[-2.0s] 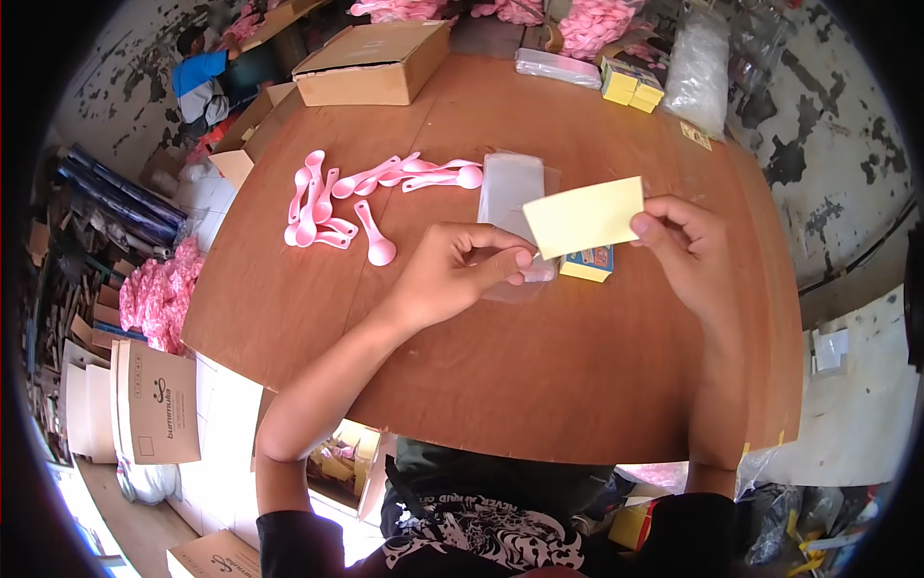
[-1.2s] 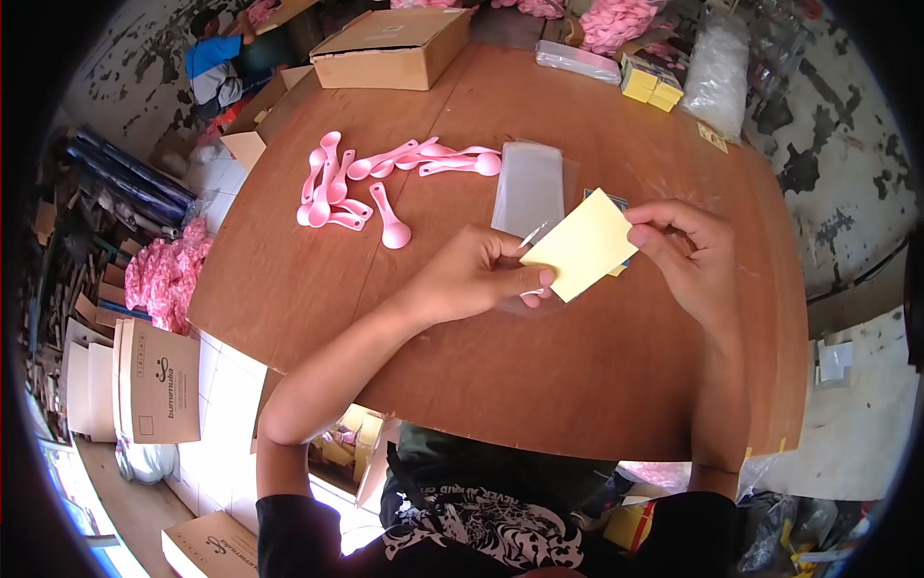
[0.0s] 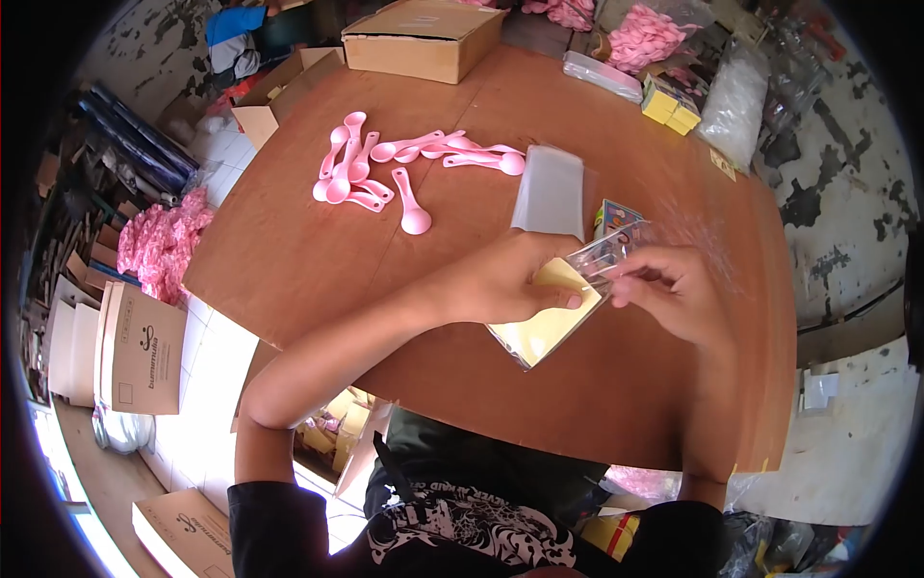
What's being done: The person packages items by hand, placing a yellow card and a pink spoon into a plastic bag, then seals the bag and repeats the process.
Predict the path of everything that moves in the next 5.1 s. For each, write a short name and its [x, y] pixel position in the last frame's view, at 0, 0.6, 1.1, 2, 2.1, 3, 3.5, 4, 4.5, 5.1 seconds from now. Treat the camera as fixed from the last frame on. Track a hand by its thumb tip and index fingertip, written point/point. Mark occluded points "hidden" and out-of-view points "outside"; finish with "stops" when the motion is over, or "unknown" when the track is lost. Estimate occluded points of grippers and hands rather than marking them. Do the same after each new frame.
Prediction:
yellow card: [546, 318] [518, 340] [521, 298] [509, 299] [507, 301] [513, 291] [635, 145] [514, 320] [503, 332] [503, 335]
clear plastic bag: [575, 289] [547, 322] [540, 267] [533, 278] [530, 274] [547, 258] [666, 141] [547, 282] [532, 305] [538, 307]
pink plastic spoon: [498, 149] [482, 148] [569, 81] [599, 218] [598, 216] [582, 225] [698, 129] [552, 273] [537, 294] [540, 299]
left hand: [580, 301]/[590, 270] [558, 329]/[579, 310] [554, 275]/[563, 257] [551, 284]/[561, 237] [551, 285]/[560, 231] [549, 283]/[555, 216] [543, 229]/[531, 166] [543, 236]/[563, 218] [546, 262]/[564, 238] [536, 271]/[562, 244]
right hand: [622, 270]/[611, 265] [508, 133]/[503, 132] [589, 109]/[593, 103] [636, 184]/[622, 191] [631, 185]/[618, 191] [611, 190]/[595, 182] [682, 140]/[672, 134] [600, 209]/[585, 213] [574, 237]/[580, 234] [586, 239]/[598, 240]

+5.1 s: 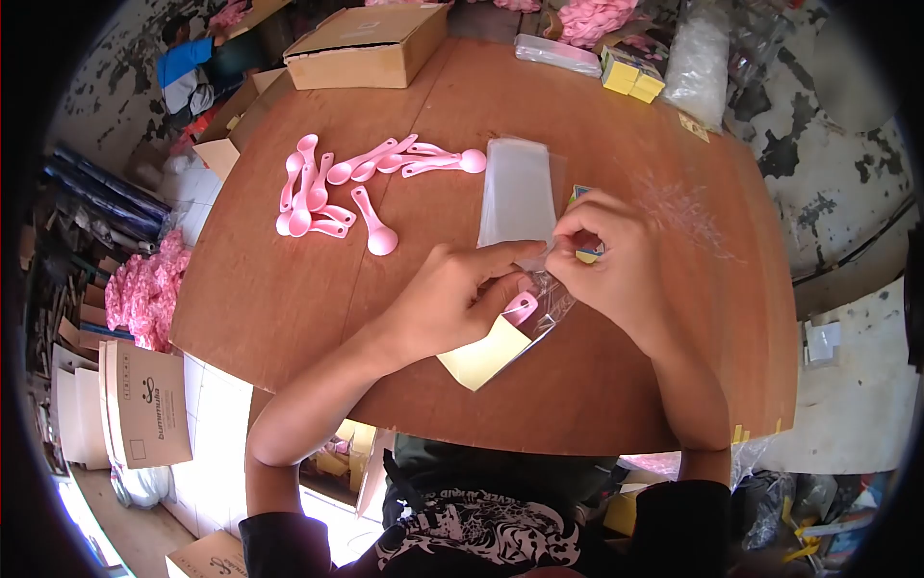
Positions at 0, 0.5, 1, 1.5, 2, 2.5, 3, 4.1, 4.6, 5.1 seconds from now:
yellow card: [485, 353] [508, 302] [513, 303] [528, 305] [528, 306] [523, 307] hidden hidden hidden hidden
clear plastic bag: [517, 318] [519, 259] [521, 258] [531, 282] [530, 289] [527, 290] hidden hidden hidden hidden
pink plastic spoon: [518, 309] [517, 270] [522, 266] [536, 256] [537, 258] [535, 255] hidden hidden hidden hidden
yellow card: hidden hidden hidden hidden hidden hidden [599, 208] [599, 223] [600, 196] [574, 225]
clear plastic bag: hidden hidden hidden hidden hidden hidden [522, 207] [483, 237] [474, 249] [502, 278]
left hand: [510, 280]/[534, 247] [498, 226]/[507, 193] [499, 225]/[508, 188] [508, 238]/[517, 229] [500, 248]/[522, 244] [519, 269]/[515, 244] [386, 473]/[398, 463] [509, 240]/[508, 204] [489, 213]/[494, 215] [526, 258]/[532, 255]
right hand: [559, 238]/[570, 237] [688, 187]/[682, 182] [551, 247]/[542, 239] [570, 246]/[560, 241] [572, 258]/[558, 252] [549, 277]/[554, 253] [556, 272]/[549, 242] [609, 245]/[605, 222] [637, 211]/[633, 202] [635, 204]/[623, 197]

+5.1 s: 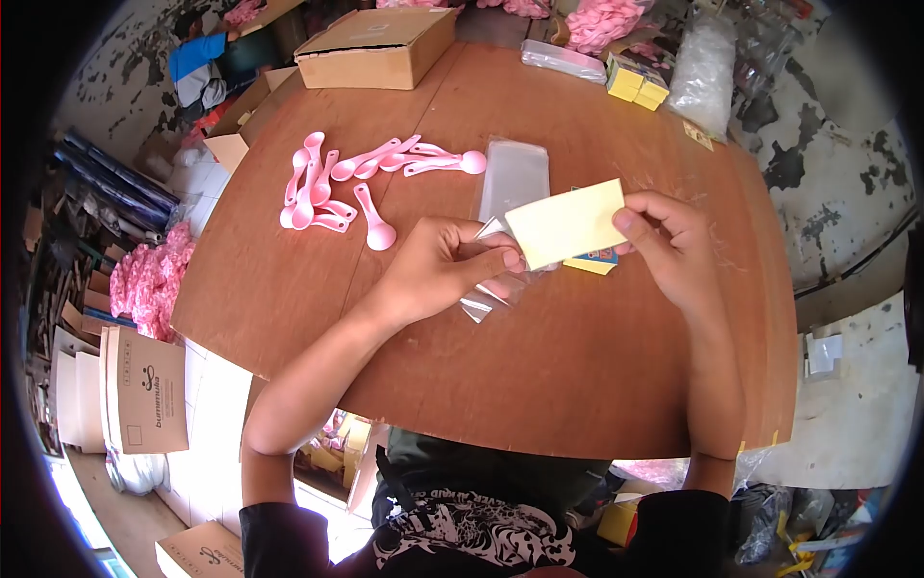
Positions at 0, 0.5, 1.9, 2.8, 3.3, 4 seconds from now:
yellow card: [566, 224] [537, 264] [476, 353] [469, 332] [458, 296] [465, 308]
clear plastic bag: [494, 275] [510, 302] [514, 322] [498, 294] [470, 267] [486, 282]
pink plastic spoon: [411, 159] [411, 159] [411, 159] [502, 122] [617, 166] [572, 208]
left hand: [515, 254]/[523, 252] [531, 273]/[534, 260] [524, 345]/[535, 313] [515, 319]/[526, 281] [496, 266]/[492, 235] [504, 299]/[506, 254]
right hand: [625, 203]/[614, 196] [576, 238]/[573, 230] [549, 192]/[541, 179] [506, 123]/[506, 115] [635, 152]/[636, 133] [601, 180]/[593, 160]

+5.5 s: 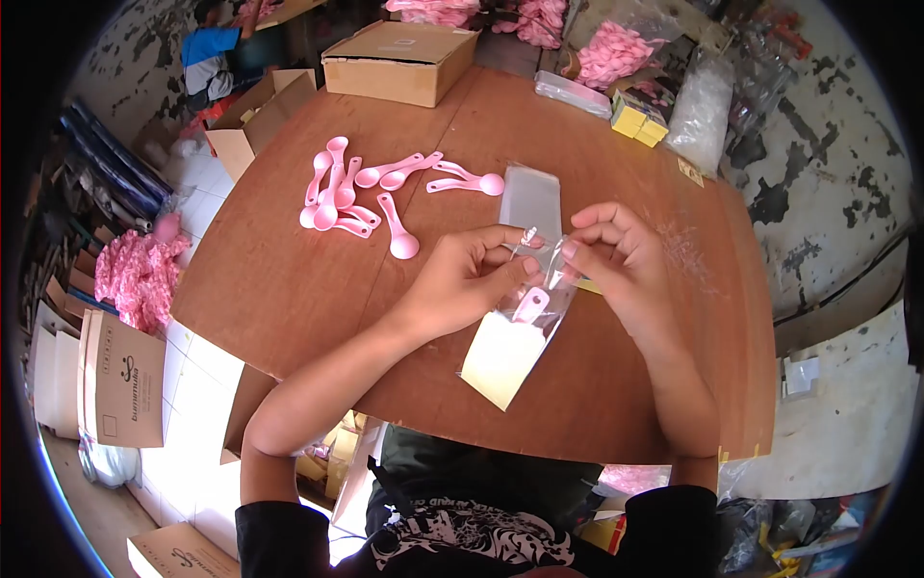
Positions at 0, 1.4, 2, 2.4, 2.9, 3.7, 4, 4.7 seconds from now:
yellow card: [502, 360] [516, 329] [523, 326] [523, 325] [521, 327] [513, 391] hidden hidden
clear plastic bag: [521, 318] [531, 293] [535, 287] [529, 306] [526, 310] [521, 369] [356, 443] hidden
pink plastic spoon: [530, 308] [547, 290] [554, 285] [555, 284] [550, 285] [545, 336] hidden hidden
left hand: [534, 266]/[539, 235] [528, 259]/[534, 238] [520, 263]/[518, 241] [517, 255]/[522, 252] [502, 265]/[522, 258] [509, 373]/[520, 327] [358, 467]/[357, 441] [536, 290]/[567, 250]
right hand: [570, 242]/[574, 217] [636, 229]/[634, 216] [567, 271]/[557, 266] [571, 274]/[563, 265] [572, 279]/[559, 279] [557, 337]/[567, 308] [558, 266]/[558, 258] [562, 282]/[559, 278]

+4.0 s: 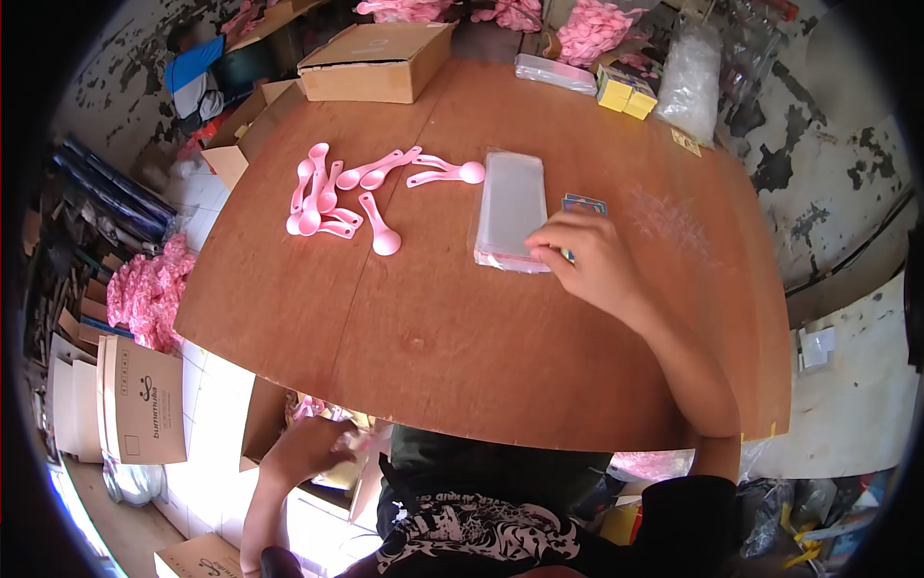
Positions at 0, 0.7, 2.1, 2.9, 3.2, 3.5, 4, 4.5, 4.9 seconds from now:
yellow card: [583, 207] [583, 207] [598, 202] [578, 226] [580, 221] [585, 230] [567, 270] [518, 335] [450, 363]
clear plastic bag: [513, 208] [508, 221] [485, 289] [514, 299] [527, 302] [525, 302] [551, 289] [537, 308] [486, 323]
left hand: [358, 464]/[356, 438] [504, 275]/[530, 229] [497, 247]/[492, 193] [525, 277]/[519, 190] [544, 281]/[533, 190] [540, 279]/[526, 187] [559, 282]/[552, 192] [577, 263]/[585, 229] [482, 336]/[486, 299]
right hand: [537, 248]/[536, 239] [538, 264]/[536, 260] [631, 217]/[632, 213] [626, 213]/[619, 217] [630, 208]/[620, 215] [633, 213]/[622, 220] [605, 238]/[603, 234] [568, 302]/[553, 284] [509, 210]/[498, 197]

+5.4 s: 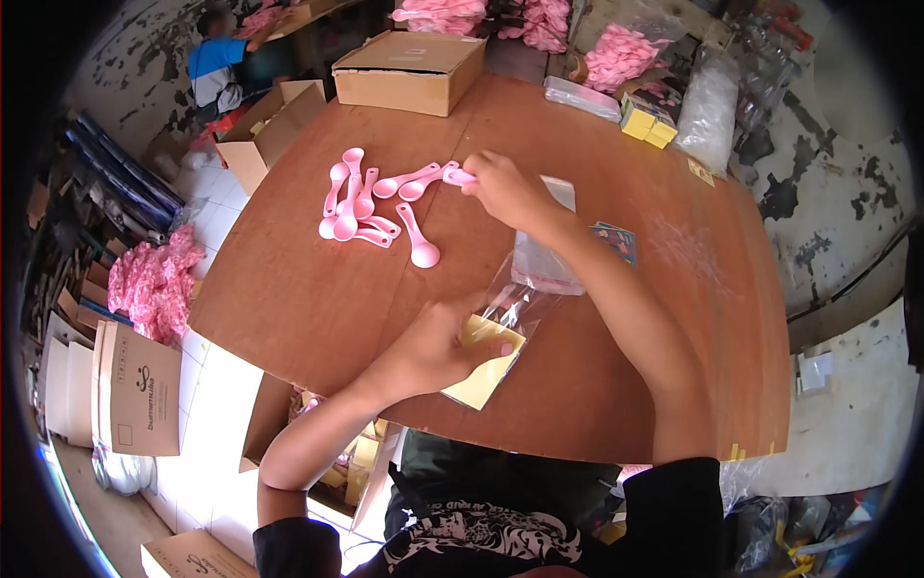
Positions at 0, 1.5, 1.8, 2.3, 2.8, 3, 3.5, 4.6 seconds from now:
yellow card: [484, 364] [600, 268] [605, 249] [564, 355] [540, 389] [539, 397] [549, 369] [561, 345]
clear plastic bag: [500, 329] [608, 243] [618, 218] [578, 317] [558, 360] [555, 369] [572, 321] [567, 319]
pink plastic spoon: [465, 178] [614, 235] [627, 199] [572, 316] [565, 346] [570, 346] [566, 317] [565, 298]
left hand: [510, 342]/[508, 304] [574, 294]/[563, 229] [562, 280]/[558, 234] [570, 295]/[579, 258] [571, 323]/[581, 289] [570, 344]/[588, 300] [570, 313]/[578, 272] [555, 280]/[560, 274]
right hand: [475, 184]/[479, 171] [629, 211]/[631, 192] [638, 183]/[640, 164] [597, 241]/[593, 225] [593, 296]/[598, 289] [600, 303]/[602, 292] [721, 241]/[719, 242] [602, 293]/[595, 285]

